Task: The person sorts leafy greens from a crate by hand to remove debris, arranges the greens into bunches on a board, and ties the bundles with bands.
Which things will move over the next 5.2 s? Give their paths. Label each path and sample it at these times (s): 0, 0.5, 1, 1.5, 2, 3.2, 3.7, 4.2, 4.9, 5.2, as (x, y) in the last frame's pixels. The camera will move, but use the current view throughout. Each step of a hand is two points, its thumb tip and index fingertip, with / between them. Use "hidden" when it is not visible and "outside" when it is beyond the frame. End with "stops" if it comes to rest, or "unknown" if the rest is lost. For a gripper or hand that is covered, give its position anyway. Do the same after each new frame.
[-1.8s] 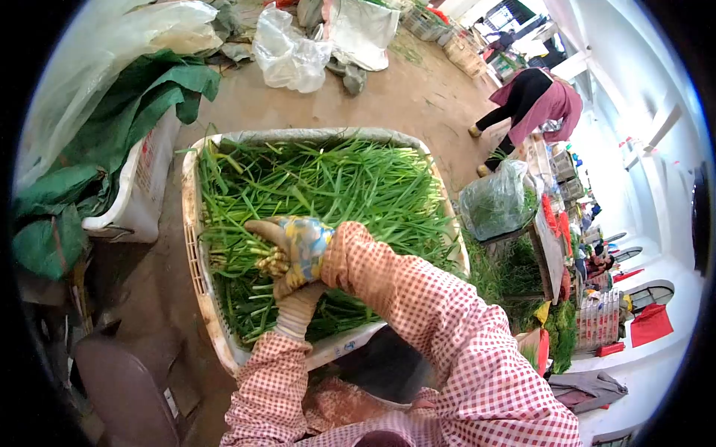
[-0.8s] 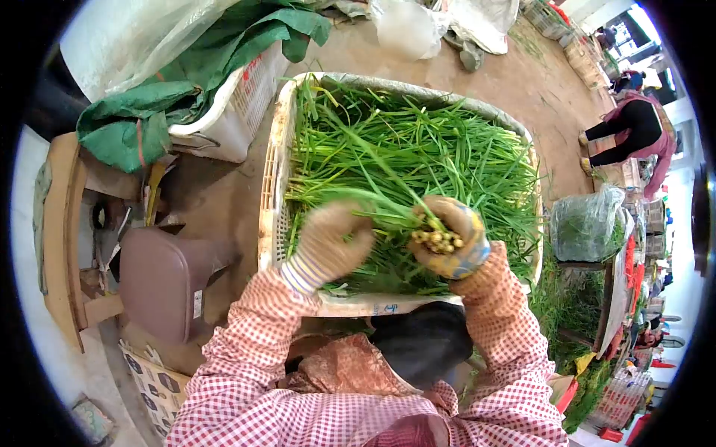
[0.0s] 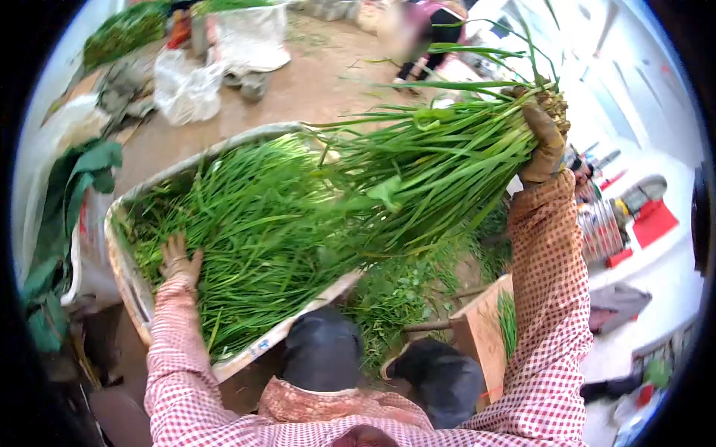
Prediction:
bunch of long leafy greens: (459, 162) (508, 282) (521, 279) (477, 296) (498, 304) (493, 295) (564, 288) (505, 266) (476, 278) (422, 360)
left hand: (198, 255)/(177, 233) (442, 298)/(463, 274) (385, 346)/(386, 335) (450, 394)/(448, 387) (456, 359)/(489, 317) (486, 334)/(485, 303) (535, 327)/(546, 307) (508, 289)/(504, 291) (455, 356)/(450, 318) (428, 336)/(438, 340)
right hand: (529, 112)/(511, 94) (556, 258)/(549, 236) (591, 257)/(584, 240) (509, 259)/(520, 239) (505, 357)/(511, 331) (514, 303)/(500, 280) (553, 326)/(562, 295) (499, 298)/(486, 279) (479, 287)/(465, 275) (452, 349)/(447, 334)

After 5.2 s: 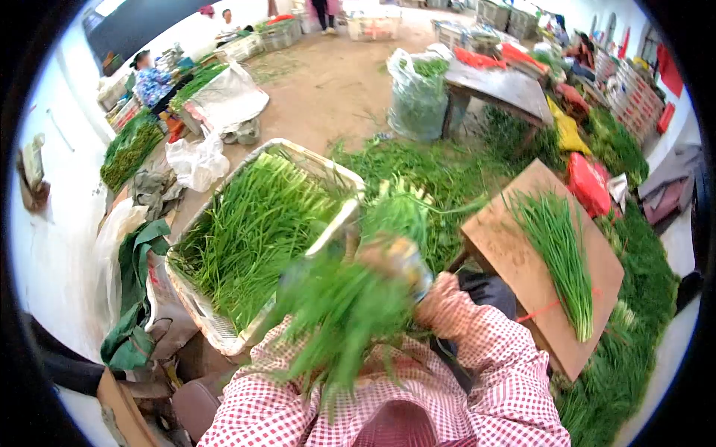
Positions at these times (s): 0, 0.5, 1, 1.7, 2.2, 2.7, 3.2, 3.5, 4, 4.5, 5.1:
bunch of long leafy greens: (364, 279) (383, 241) (363, 312) (361, 317) (360, 315) (365, 317) (368, 311) (368, 318) (373, 306) (371, 311) (390, 322)
left hand: (372, 256)/(399, 261) (365, 276)/(384, 262) (335, 380)/(358, 339) (337, 381)/(349, 354) (352, 379)/(355, 353) (353, 370)/(345, 342) (360, 354)/(361, 329) (350, 348)/(348, 333) (359, 339)/(359, 319) (364, 339)/(362, 317) (364, 350)/(371, 336)
right hand: (378, 259)/(368, 244) (378, 338)/(362, 312) (455, 261)/(423, 244) (469, 205)/(473, 195) (403, 295)/(397, 290) (408, 274)/(409, 258) (400, 287)/(398, 283) (412, 248)/(416, 240) (403, 237)/(406, 230) (372, 277)/(373, 269) (356, 279)/(363, 265)

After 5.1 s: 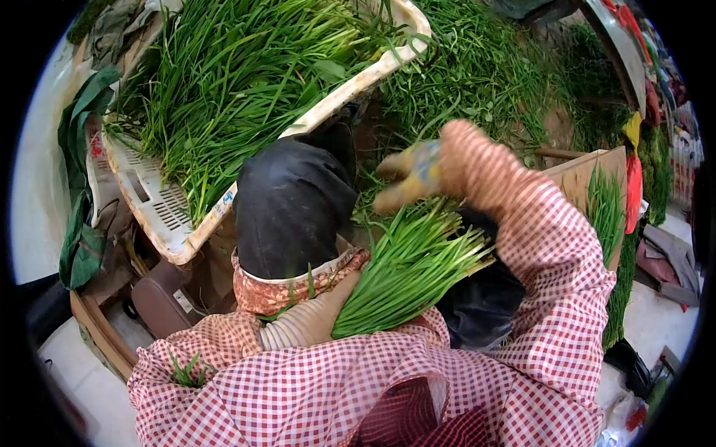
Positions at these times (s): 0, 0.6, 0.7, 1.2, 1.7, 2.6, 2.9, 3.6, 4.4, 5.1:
bunch of long leafy greens: (405, 270) (413, 266) (412, 264) (397, 270) (367, 264) (371, 258) (383, 262) (378, 259) (363, 254) (346, 239)
left hand: (362, 306)/(373, 279) (345, 305)/(357, 267) (342, 310)/(356, 273) (329, 337)/(351, 298) (308, 359)/(334, 316) (323, 351)/(338, 299) (334, 351)/(344, 290) (333, 332)/(342, 286) (332, 339)/(326, 272) (295, 332)/(305, 322)
right hand: (384, 208)/(391, 163) (429, 149)/(414, 159) (424, 154)/(387, 176) (465, 135)/(445, 151) (480, 208)/(463, 201) (428, 217)/(423, 179) (414, 208)/(409, 181) (441, 236)/(448, 196) (381, 178)/(374, 175) (447, 202)/(434, 188)

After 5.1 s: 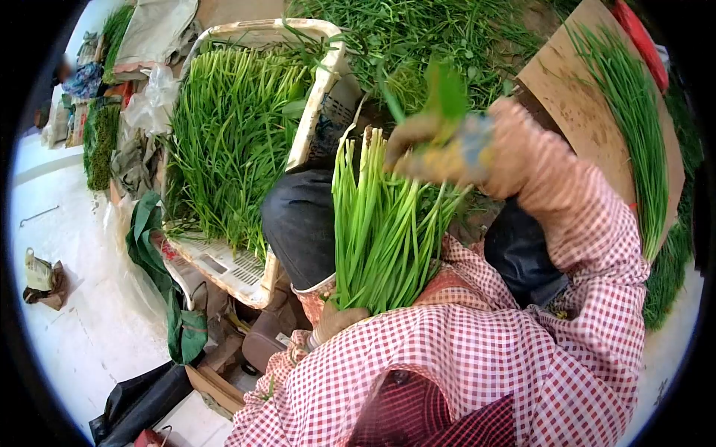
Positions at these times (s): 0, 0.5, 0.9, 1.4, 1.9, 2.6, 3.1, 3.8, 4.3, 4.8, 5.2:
bunch of long leafy greens: (383, 232) (384, 236) (382, 239) (381, 234) (388, 229) (394, 234) (365, 238) (325, 253) (436, 265) (462, 267) (462, 284)
left hand: (366, 330)/(371, 319) (374, 315)/(376, 297) (370, 317)/(372, 297) (342, 321)/(341, 298) (326, 316)/(322, 292) (335, 320)/(326, 290) (335, 334)/(322, 299) (355, 351)/(335, 310) (379, 359)/(371, 297) (419, 335)/(409, 250) (420, 334)/(398, 254)
right hand: (397, 159)/(389, 153) (388, 189)/(383, 174) (385, 174)/(378, 167) (434, 100)/(431, 98) (444, 134)/(437, 129) (399, 141)/(401, 135) (453, 202)/(445, 166) (458, 163)/(434, 157) (524, 151)/(461, 156) (499, 125)/(483, 132) (462, 228)/(453, 198)

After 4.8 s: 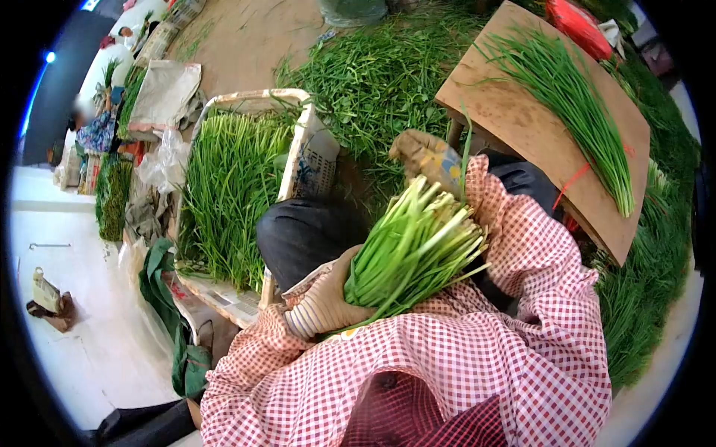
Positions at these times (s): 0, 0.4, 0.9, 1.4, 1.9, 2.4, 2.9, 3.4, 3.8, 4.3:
bunch of long leafy greens: (412, 251) (411, 262) (374, 251) (359, 248) (354, 249) (349, 246) (355, 243) stops
left hand: (383, 316)/(367, 245) (385, 316)/(353, 243) (353, 307)/(324, 257) (342, 299)/(328, 268) (344, 288)/(327, 261) (332, 289)/(321, 265) (340, 285)/(325, 260) (335, 279)/(326, 258) (330, 280)/(325, 262) (328, 281)/(324, 263)
right hand: (408, 130)/(400, 140) (394, 210)/(391, 195) (397, 124)/(400, 122) (373, 193)/(372, 187) (346, 206)/(348, 201) (381, 149)/(386, 146) (343, 196)/(359, 197) (350, 193)/(345, 195) (363, 141)/(363, 132) (368, 166)/(373, 163)

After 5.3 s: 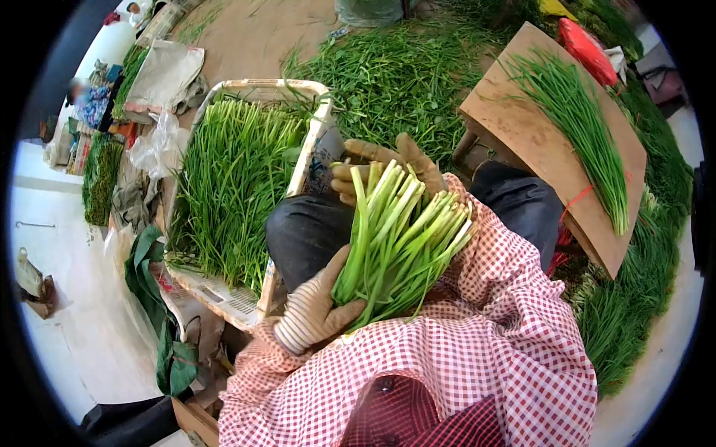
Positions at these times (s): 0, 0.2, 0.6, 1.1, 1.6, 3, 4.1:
bunch of long leafy greens: (397, 246) (404, 254) (432, 240) (381, 252) (413, 248) (438, 212) (407, 150)
left hand: (362, 307)/(345, 248) (347, 310)/(351, 226) (446, 289)/(414, 183) (402, 247)/(371, 185) (442, 272)/(400, 191) (453, 233)/(430, 130) (453, 234)/(478, 218)
right hand: (405, 133)/(351, 147) (422, 145)/(382, 155) (418, 159)/(395, 164) (470, 176)/(402, 157) (409, 181)/(417, 165) (496, 113)/(501, 62) (428, 79)/(452, 27)

